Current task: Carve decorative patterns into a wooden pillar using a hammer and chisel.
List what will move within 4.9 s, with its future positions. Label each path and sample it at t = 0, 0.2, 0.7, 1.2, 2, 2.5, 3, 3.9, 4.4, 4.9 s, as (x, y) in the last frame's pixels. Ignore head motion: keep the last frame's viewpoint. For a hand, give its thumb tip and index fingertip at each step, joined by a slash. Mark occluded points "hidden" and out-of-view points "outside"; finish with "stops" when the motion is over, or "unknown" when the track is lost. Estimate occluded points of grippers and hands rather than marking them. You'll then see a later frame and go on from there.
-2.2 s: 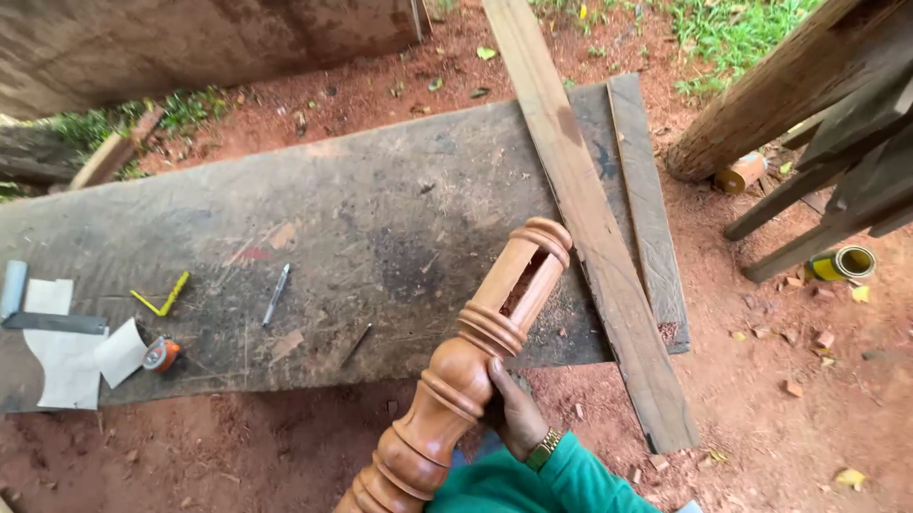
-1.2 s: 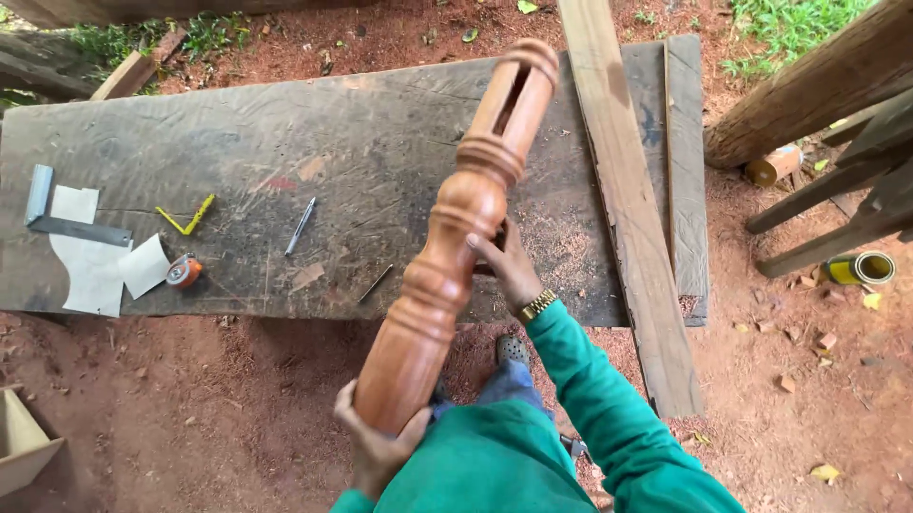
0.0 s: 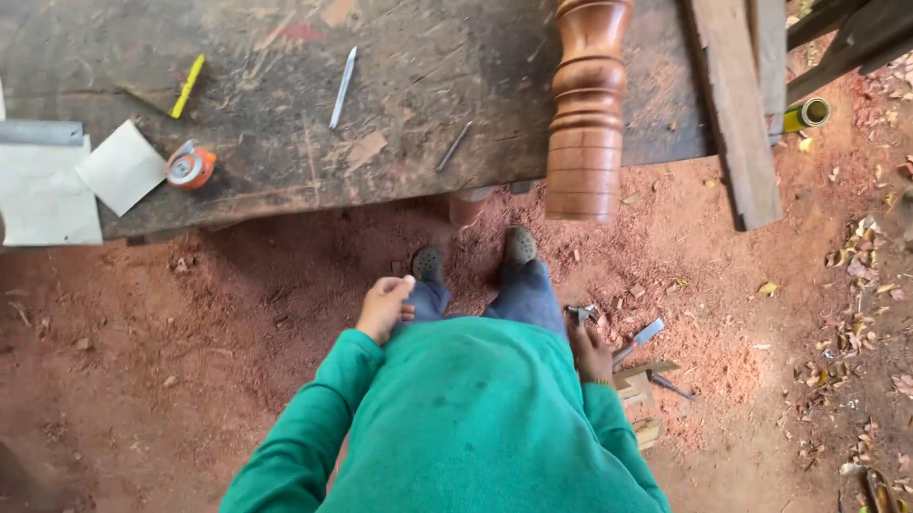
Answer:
turned wooden pillar with drilled groove: (468, 207) (468, 207) (468, 207) (468, 207) (479, 205) (492, 214) (566, 287) (792, 496) (763, 470) (682, 426)
left hand: (413, 279)/(405, 281) (357, 304)/(343, 306) (358, 352)/(351, 351) (330, 296)/(324, 290) (476, 208)/(458, 153) (496, 216)/(486, 162) (558, 309)/(588, 262) (725, 440)/(757, 398) (802, 505)/(789, 453) (691, 453)/(677, 413)
right hand: (577, 325)/(582, 326) (568, 378)/(568, 378) (550, 399)/(548, 394) unknown

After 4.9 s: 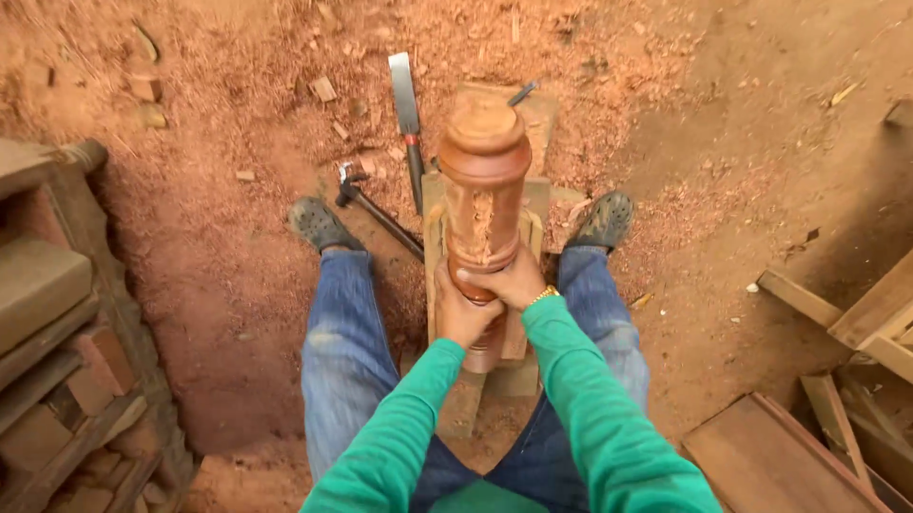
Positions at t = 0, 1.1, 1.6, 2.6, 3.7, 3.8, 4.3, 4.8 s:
turned wooden pillar with drilled groove: (482, 256) (485, 267) (479, 290) (478, 298) stops
wide chisel with red collar: (411, 137) (411, 137) (411, 137) (411, 137) (411, 137) (421, 137) (381, 121) (543, 189)
left hand: (509, 297)/(455, 253) (488, 217)/(463, 208) (479, 226)/(463, 203) (485, 271)/(484, 263) (431, 203)/(428, 208) (430, 201)/(431, 207) (382, 188)/(377, 193) (415, 283)/(442, 254)
right hand: (454, 279)/(477, 233) (469, 181)/(493, 146) (483, 215)/(491, 191) (494, 234)/(495, 214) (513, 231)/(510, 202) (505, 237)/(501, 208) (487, 235)/(473, 210) (517, 214)/(500, 212)

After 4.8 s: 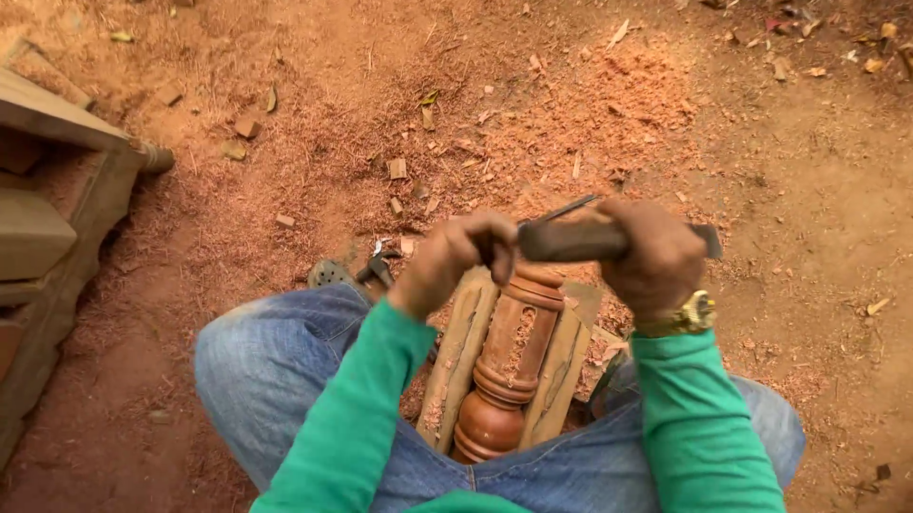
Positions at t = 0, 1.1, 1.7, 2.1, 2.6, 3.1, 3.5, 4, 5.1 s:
claw hammer: (381, 271) (327, 198) (385, 246) (402, 256) (412, 255) (443, 286) (581, 441) outside (455, 392)
wide chisel with red collar: (613, 241) (700, 229) (589, 279) (559, 275) (559, 273) (546, 291) (562, 318) (580, 345) (582, 321)
left hand: (479, 240)/(509, 239) (371, 216)/(368, 222) (401, 226)/(394, 242) (415, 234)/(406, 250) (427, 234)/(418, 248) (438, 315)/(429, 258) (534, 428)/(589, 358) (522, 486)/(573, 416) (432, 417)/(442, 350)
right hand: (601, 224)/(588, 205) (687, 241)/(663, 218) (544, 293)/(559, 293) (519, 295)/(539, 304) (518, 292)/(539, 301) (503, 310)/(535, 324) (511, 329)/(516, 287) (534, 355)/(521, 333) (470, 367)/(481, 286)

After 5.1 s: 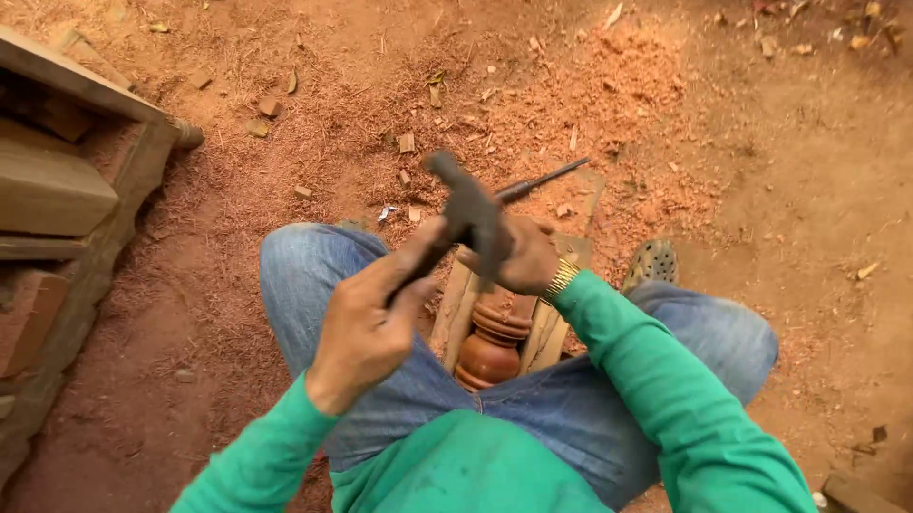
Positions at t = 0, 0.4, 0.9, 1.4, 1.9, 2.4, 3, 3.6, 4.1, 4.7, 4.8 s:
claw hammer: (447, 239) (388, 318) (400, 310) (404, 302) (457, 280) (509, 305) (503, 347) (383, 319) (386, 321) (397, 327) (396, 328)
wide chisel with red collar: (564, 242) (566, 239) (549, 244) (545, 247) (550, 253) hidden hidden (549, 219) (584, 232) (543, 255) (543, 258)
left hand: (430, 289)/(438, 227) (390, 351)/(378, 302) (402, 346)/(390, 293) (403, 344)/(394, 289) (439, 343)/(429, 278) (477, 339)/(514, 289) (468, 361)/(504, 328) (389, 341)/(374, 287) (384, 358)/(372, 304) (396, 364)/(383, 309) (395, 365)/(382, 308)
right hand: (464, 266)/(473, 200) (508, 237)/(530, 238) (498, 254)/(521, 255) (495, 257)/(518, 258) (498, 256)/(506, 203) (498, 282)/(523, 285) (491, 291)/(504, 287) (494, 243)/(519, 250) (527, 237)/(548, 244) (495, 267)/(515, 266) (494, 271)/(514, 268)

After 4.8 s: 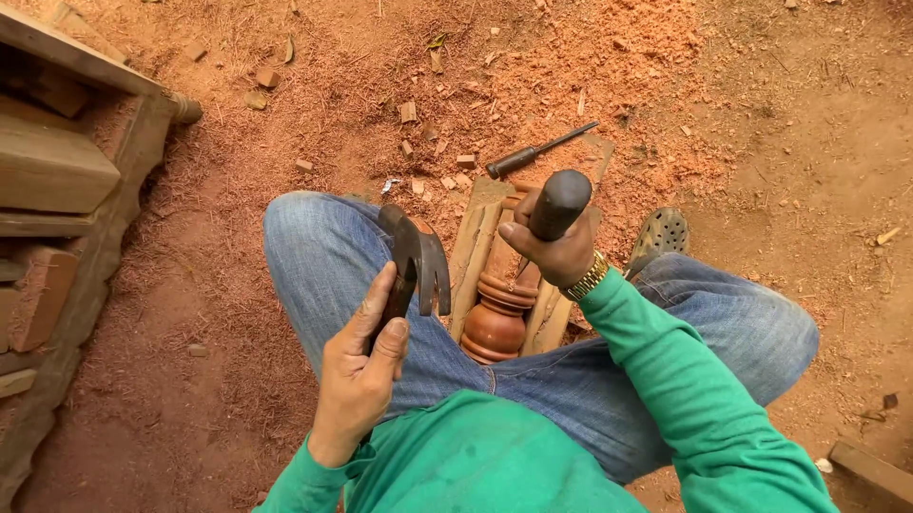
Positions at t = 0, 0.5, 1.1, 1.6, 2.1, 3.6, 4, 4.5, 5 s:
claw hammer: (402, 286) (500, 272) (503, 303) (370, 257) (309, 262) (325, 239) stops
wide chisel with red collar: (553, 215) hidden hidden (480, 247) (551, 274) (560, 162) (552, 240) (542, 244) (544, 244)
left hand: (402, 323)/(388, 268) (466, 320)/(488, 261) (467, 357)/(470, 321) (366, 287)/(362, 235) (315, 270)/(290, 227) (333, 267)/(312, 228) (333, 269)/(316, 229) stops
right hand: (502, 230)/(524, 227) (477, 247)/(502, 250) (485, 267)/(489, 260) (459, 277)/(471, 259) (497, 281)/(532, 278) (559, 168)/(564, 144) (520, 254)/(538, 255) (512, 256)/(537, 263) (513, 259)/(535, 264)

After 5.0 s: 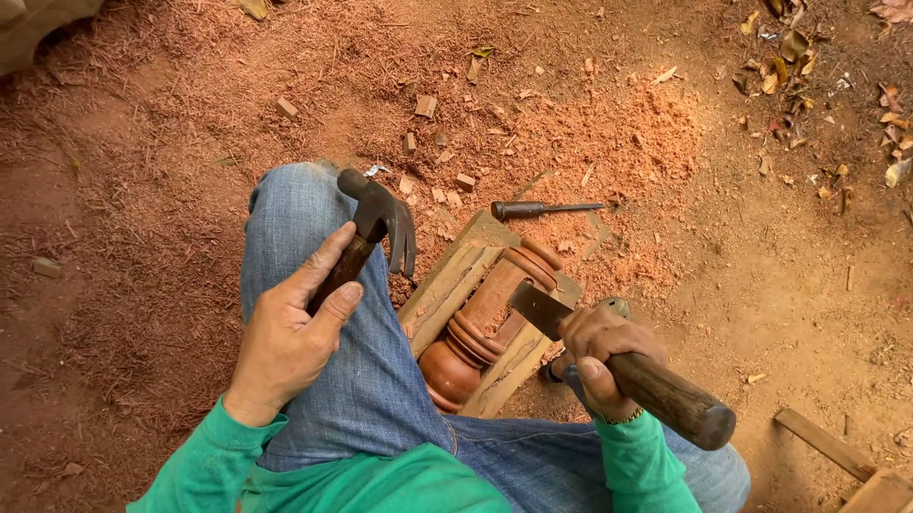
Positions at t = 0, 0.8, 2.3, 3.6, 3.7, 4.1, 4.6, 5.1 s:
claw hammer: (358, 251) (437, 273) (555, 337) (344, 280) (345, 296) (341, 285) (360, 286) (366, 293)
wide chisel with red collar: (613, 359) (594, 340) hidden (623, 262) (585, 331) (627, 328) (606, 322) (580, 335)
left hand: (353, 287)/(349, 235) (412, 334)/(424, 266) (526, 377)/(579, 320) (332, 322)/(334, 265) (331, 323)/(332, 266) (336, 314)/(334, 258) (351, 316)/(353, 259) (355, 328)/(364, 273)
right hand: (577, 363)/(590, 371) (558, 324)/(565, 339) (530, 302)/(559, 232) (581, 258)/(588, 278) (561, 295)/(569, 318) (609, 301)/(626, 317) (589, 299)/(603, 309) (546, 310)/(564, 324)

